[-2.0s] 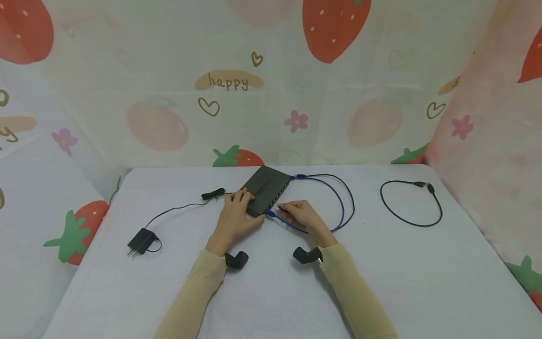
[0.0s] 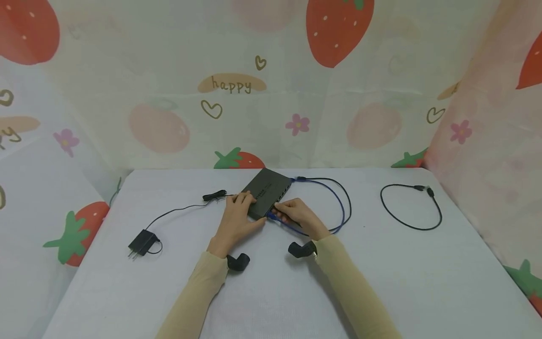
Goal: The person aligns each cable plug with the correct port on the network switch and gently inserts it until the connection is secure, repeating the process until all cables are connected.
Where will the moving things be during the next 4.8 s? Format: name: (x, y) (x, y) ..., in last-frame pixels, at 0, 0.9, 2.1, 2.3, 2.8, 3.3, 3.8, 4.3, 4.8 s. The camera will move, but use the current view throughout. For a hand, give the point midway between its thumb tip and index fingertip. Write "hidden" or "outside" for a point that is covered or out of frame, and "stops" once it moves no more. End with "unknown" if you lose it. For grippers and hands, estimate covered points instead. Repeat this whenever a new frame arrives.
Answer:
black network cable: (399, 221) (399, 221) (399, 221) (399, 221) (415, 229) (402, 232) (405, 247) (409, 250) hidden
right hand: (271, 208) (273, 206) (337, 184) (359, 191) (374, 196) (373, 214) (377, 226) (386, 201) unknown

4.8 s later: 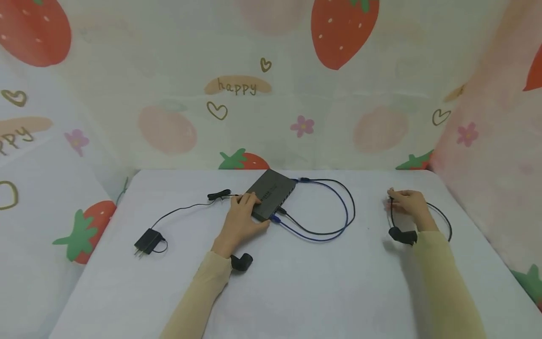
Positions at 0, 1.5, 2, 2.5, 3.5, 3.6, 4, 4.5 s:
black network cable: hidden (426, 218) (396, 198) (372, 191) (338, 184) (337, 183) (326, 185) (323, 186)

